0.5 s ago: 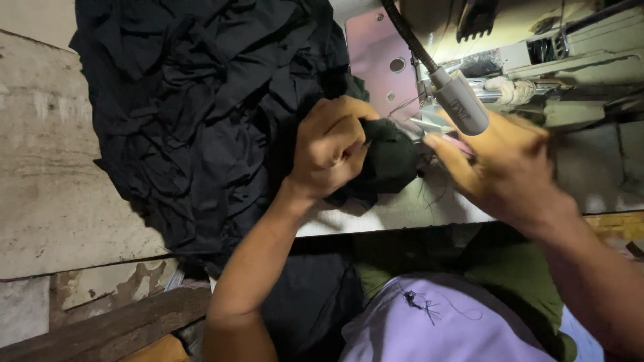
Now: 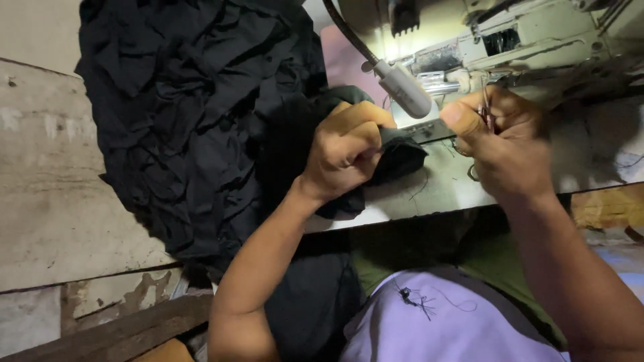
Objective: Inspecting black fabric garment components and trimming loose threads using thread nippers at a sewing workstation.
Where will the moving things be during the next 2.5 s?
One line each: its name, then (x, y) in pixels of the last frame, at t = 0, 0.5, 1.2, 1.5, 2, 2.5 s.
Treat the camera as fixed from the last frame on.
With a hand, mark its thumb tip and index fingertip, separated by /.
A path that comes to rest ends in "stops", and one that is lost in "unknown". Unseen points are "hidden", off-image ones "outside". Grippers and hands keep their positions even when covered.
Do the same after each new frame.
pink-handled thread nippers: (487, 109) (457, 119) (415, 132) (416, 133) (436, 140) hidden
left hand: (376, 134)/(371, 152) (394, 118)/(361, 152) (396, 119)/(359, 149) (394, 118)/(358, 149) (392, 132)/(351, 141) (394, 134)/(352, 143)
right hand: (446, 120)/(473, 129) (455, 121)/(450, 125) (417, 135)/(412, 149) (419, 130)/(416, 150) (422, 142)/(424, 144) (413, 137)/(417, 148)

